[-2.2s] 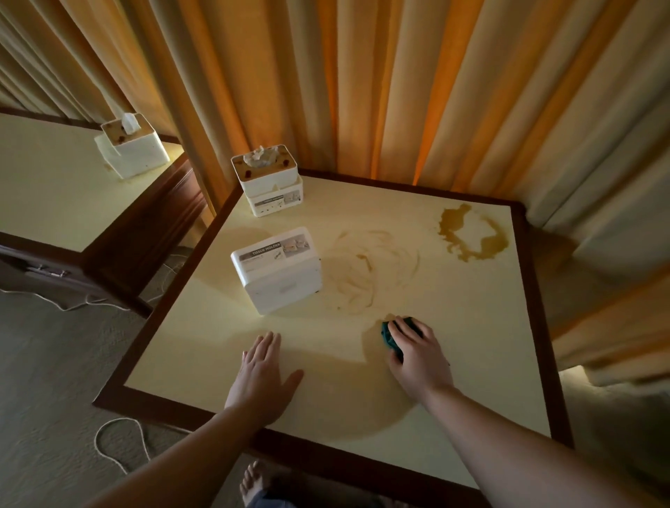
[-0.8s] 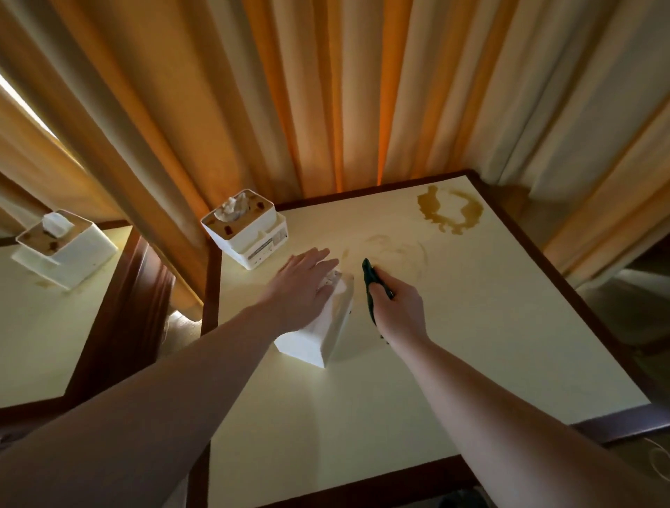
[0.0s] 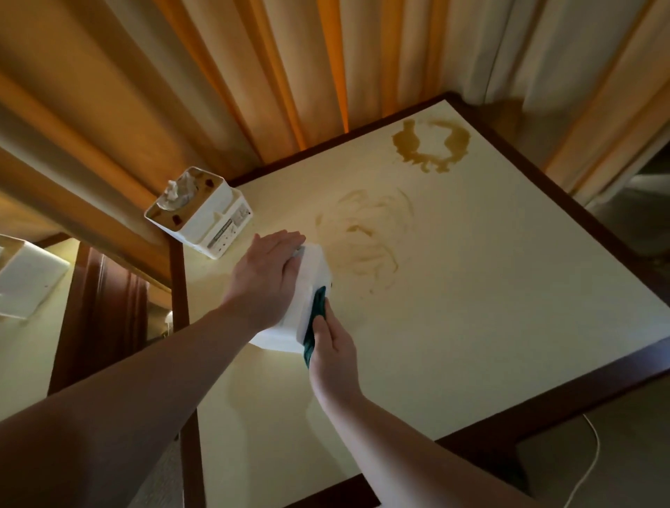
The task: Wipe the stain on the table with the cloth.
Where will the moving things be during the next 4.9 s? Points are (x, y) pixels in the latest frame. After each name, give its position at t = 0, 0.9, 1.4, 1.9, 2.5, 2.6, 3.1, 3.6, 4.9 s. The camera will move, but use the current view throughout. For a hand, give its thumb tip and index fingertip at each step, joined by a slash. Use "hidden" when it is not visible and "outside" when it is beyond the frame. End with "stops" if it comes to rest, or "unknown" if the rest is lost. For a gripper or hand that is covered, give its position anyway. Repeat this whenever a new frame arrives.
dark green cloth: (315, 319) (313, 309) (318, 312) (312, 268) (302, 276) (307, 258) (316, 328) (316, 275) (394, 297)
right hand: (319, 321)/(320, 296) (318, 302)/(315, 282) (323, 309)/(324, 288) (315, 256)/(316, 234) (308, 281)/(311, 254) (308, 262)/(310, 241) (321, 322)/(318, 295) (315, 256)/(311, 243) (393, 278)/(392, 255)

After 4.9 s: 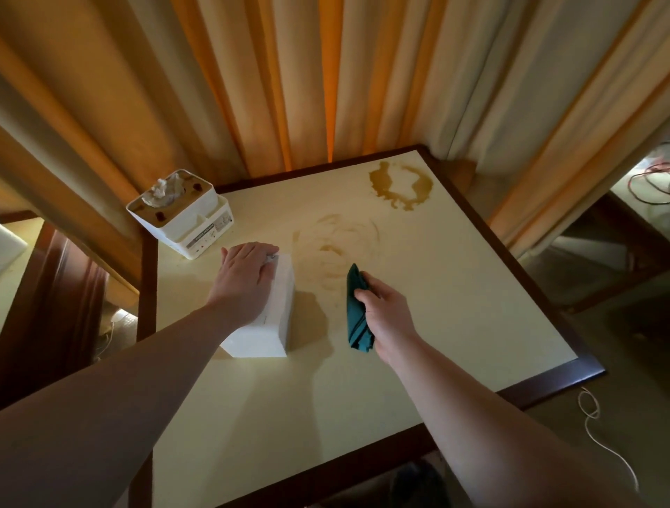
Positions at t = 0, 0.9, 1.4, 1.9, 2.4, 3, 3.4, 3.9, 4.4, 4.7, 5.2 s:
dark green cloth: (358, 310) (398, 317) (396, 310) (396, 310) (396, 310) (396, 310) (389, 315) (395, 289) (332, 287) (373, 283) (317, 251)
white tissue box with wooden lid: (262, 309) (264, 309) (255, 313) (231, 314) (214, 335) (208, 334) stops
left hand: (265, 259)/(275, 251) (290, 275)/(281, 248) (265, 292)/(197, 248) (221, 329)/(171, 321) (230, 387)/(134, 357) (242, 418)/(198, 408) (314, 381)/(290, 356) (348, 330)/(302, 309) (360, 331)/(290, 311) stops
right hand: (359, 293)/(360, 274) (359, 321)/(365, 298) (285, 287)/(293, 260) (244, 312)/(260, 246) (251, 359)/(249, 283) (292, 347)/(290, 300) (375, 322)/(374, 302) (392, 300)/(391, 282) (328, 307)/(311, 288) (375, 302)/(356, 283) (310, 265)/(300, 248)

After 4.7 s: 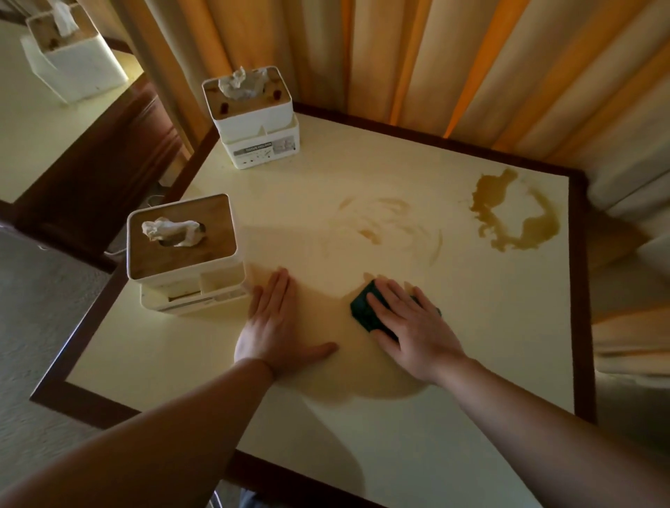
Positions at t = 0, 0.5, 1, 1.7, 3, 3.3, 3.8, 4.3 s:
dark green cloth: (382, 308) (349, 233) (424, 255) (329, 269) (385, 305) (381, 313) (378, 316) (402, 299)
white tissue box with wooden lid: (186, 252) (186, 252) (186, 252) (186, 252) (186, 252) (186, 252) (185, 256) (272, 219)
left hand: (336, 343)/(286, 273) (335, 345)/(288, 274) (337, 342)/(288, 272) (337, 344)/(288, 276) (336, 342)/(285, 272) (267, 344)/(259, 320) (183, 315)/(132, 257) (266, 265)/(224, 218)
right hand: (374, 328)/(371, 293) (336, 243)/(340, 218) (418, 263)/(431, 238) (323, 287)/(317, 258) (369, 315)/(381, 281) (359, 321)/(379, 283) (363, 331)/(385, 293) (387, 308)/(404, 283)

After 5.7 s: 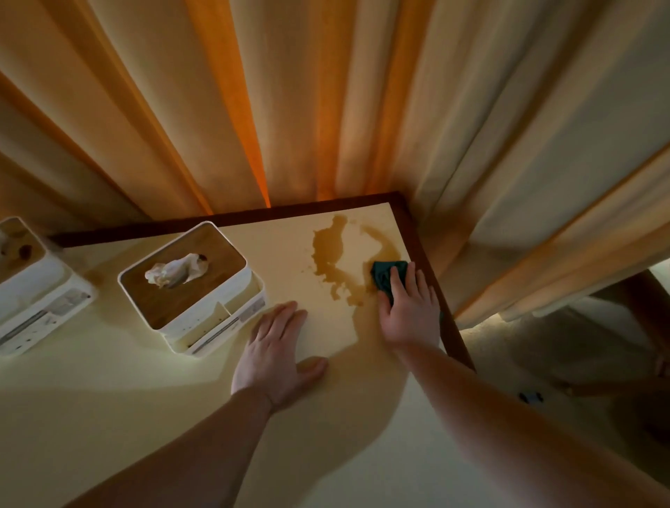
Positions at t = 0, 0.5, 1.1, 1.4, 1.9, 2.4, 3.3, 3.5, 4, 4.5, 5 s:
dark green cloth: (394, 281) (360, 305) (359, 228) (348, 267) (353, 210) (316, 284) (330, 308) (372, 316) (323, 255) (352, 332) (393, 266)
right hand: (382, 294)/(396, 269) (354, 320)/(356, 291) (355, 231)/(357, 219) (348, 281)/(345, 263) (360, 210)/(361, 201) (317, 293)/(307, 278) (329, 320)/(319, 303) (373, 328)/(366, 301) (314, 267)/(309, 247) (347, 348)/(333, 324) (387, 278)/(388, 255)

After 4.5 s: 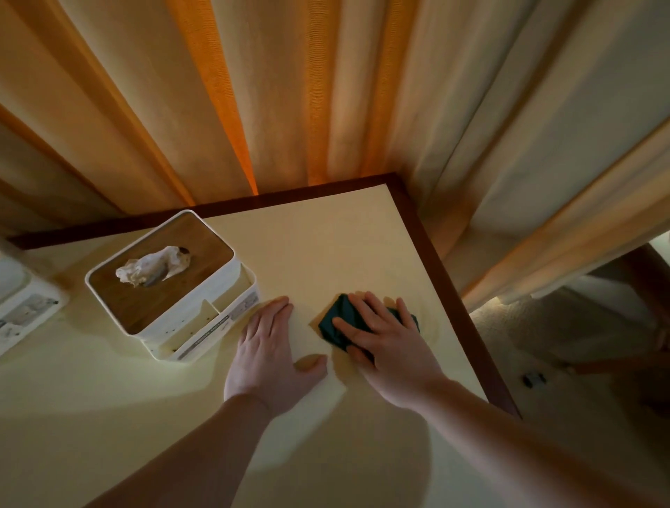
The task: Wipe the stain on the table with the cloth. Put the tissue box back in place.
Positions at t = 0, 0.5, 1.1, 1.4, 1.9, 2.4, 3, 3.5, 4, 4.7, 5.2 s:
dark green cloth: (356, 324) (395, 250) (400, 332) (396, 266) (339, 196) (311, 279) (342, 325) (353, 334) stops
white tissue box with wooden lid: (171, 286) (171, 286) (171, 286) (171, 286) (171, 286) (171, 286) (171, 286) (180, 287) (230, 245) (363, 211) (360, 218)
left hand: (323, 354)/(287, 299) (325, 354)/(288, 300) (321, 355)/(286, 302) (322, 353)/(287, 300) (324, 357)/(292, 306) (326, 358)/(290, 306) (311, 361)/(287, 315) (200, 362)/(102, 347) (230, 298)/(176, 246) (345, 236)/(317, 191) (352, 182)/(357, 178)
right hand: (351, 342)/(334, 316) (389, 263)/(388, 239) (400, 354)/(394, 321) (391, 280)/(391, 254) (330, 205)/(329, 187) (306, 297)/(296, 273) (326, 334)/(330, 301) (220, 328)/(237, 233) (252, 286)/(272, 217) (386, 245)/(402, 213) (368, 185)/(370, 177)

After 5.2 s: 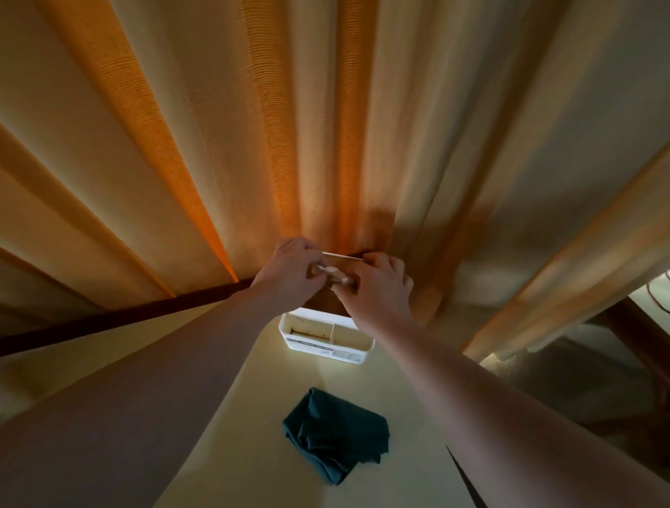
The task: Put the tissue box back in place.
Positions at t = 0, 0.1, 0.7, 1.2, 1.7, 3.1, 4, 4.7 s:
white tissue box with stained wooden lid: outside outside outside outside outside outside outside (106, 497)
left hand: (323, 275)/(328, 270) (321, 269)/(324, 270) (327, 261)/(320, 258) (315, 263)/(315, 261) (315, 286)/(334, 270) outside outside outside
right hand: (337, 280)/(340, 270) (345, 275)/(343, 273) (368, 264)/(369, 262) (365, 276)/(362, 268) (364, 278)/(350, 271) outside outside outside/(123, 501)

